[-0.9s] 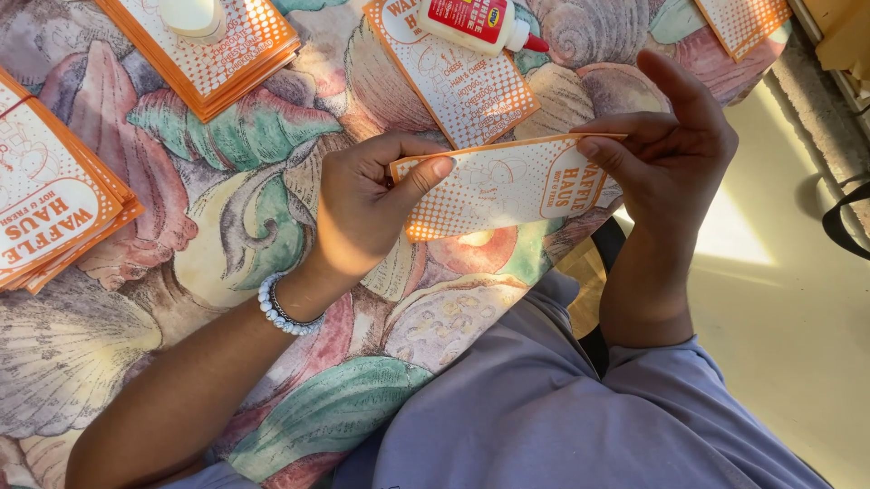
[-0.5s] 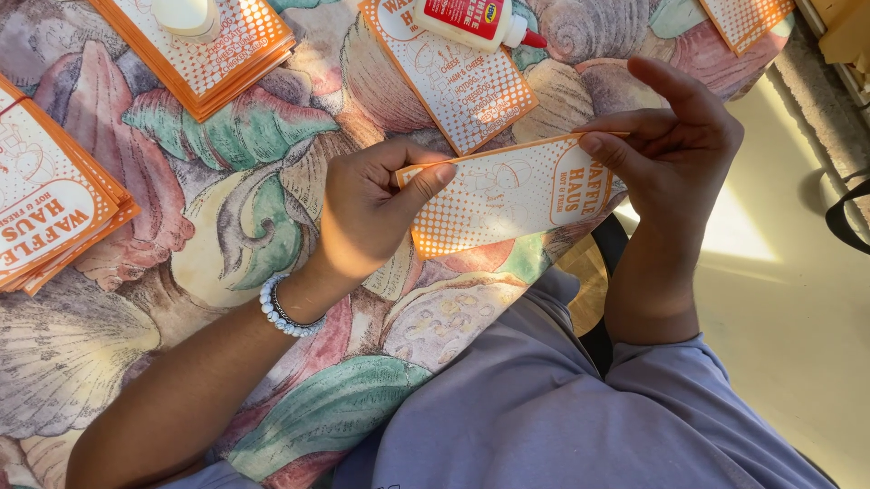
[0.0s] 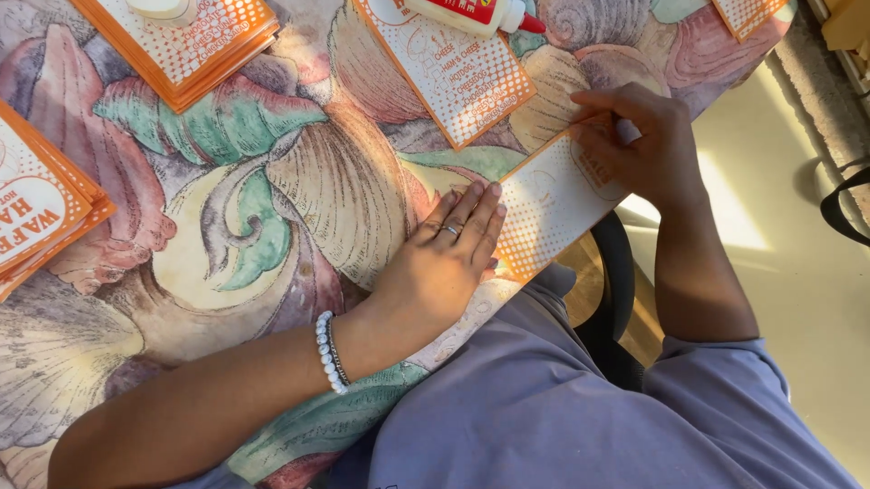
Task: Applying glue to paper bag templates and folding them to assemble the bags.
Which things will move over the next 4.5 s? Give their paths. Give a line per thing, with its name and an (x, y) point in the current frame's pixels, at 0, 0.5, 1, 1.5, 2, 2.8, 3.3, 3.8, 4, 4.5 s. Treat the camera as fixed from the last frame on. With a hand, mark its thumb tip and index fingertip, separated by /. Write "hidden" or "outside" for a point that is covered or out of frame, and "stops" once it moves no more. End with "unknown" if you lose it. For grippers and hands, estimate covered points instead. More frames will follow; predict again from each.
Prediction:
orange and white Waffle Haus paper bag: (555, 201) (551, 198) (557, 201) (554, 195) (554, 197) (635, 135) hidden hidden hidden hidden
left hand: (492, 263)/(503, 207) (499, 280)/(494, 210) (501, 289)/(493, 208) (493, 286)/(493, 209) (504, 296)/(500, 210) (529, 336)/(542, 240) (509, 284)/(512, 198) (505, 283)/(510, 198) stops
right hand: (575, 127)/(577, 97) (542, 186)/(517, 172) (598, 124)/(575, 121) (550, 185)/(512, 178) (666, 205)/(653, 154) (654, 158)/(705, 89) outside unknown

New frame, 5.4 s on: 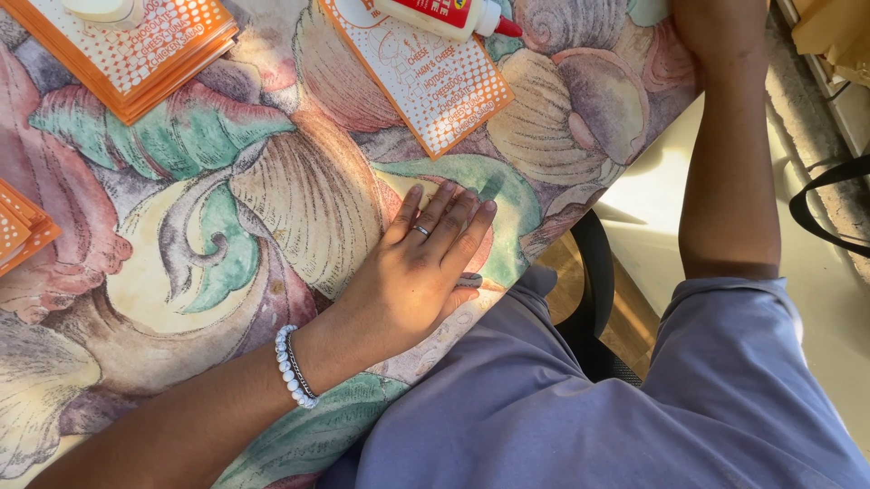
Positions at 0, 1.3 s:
white glue bottle with red cap: (443, 9) (462, 13)
left hand: (482, 295)/(491, 211) (473, 143)/(471, 157)
right hand: (670, 136)/(702, 134) (494, 8)/outside

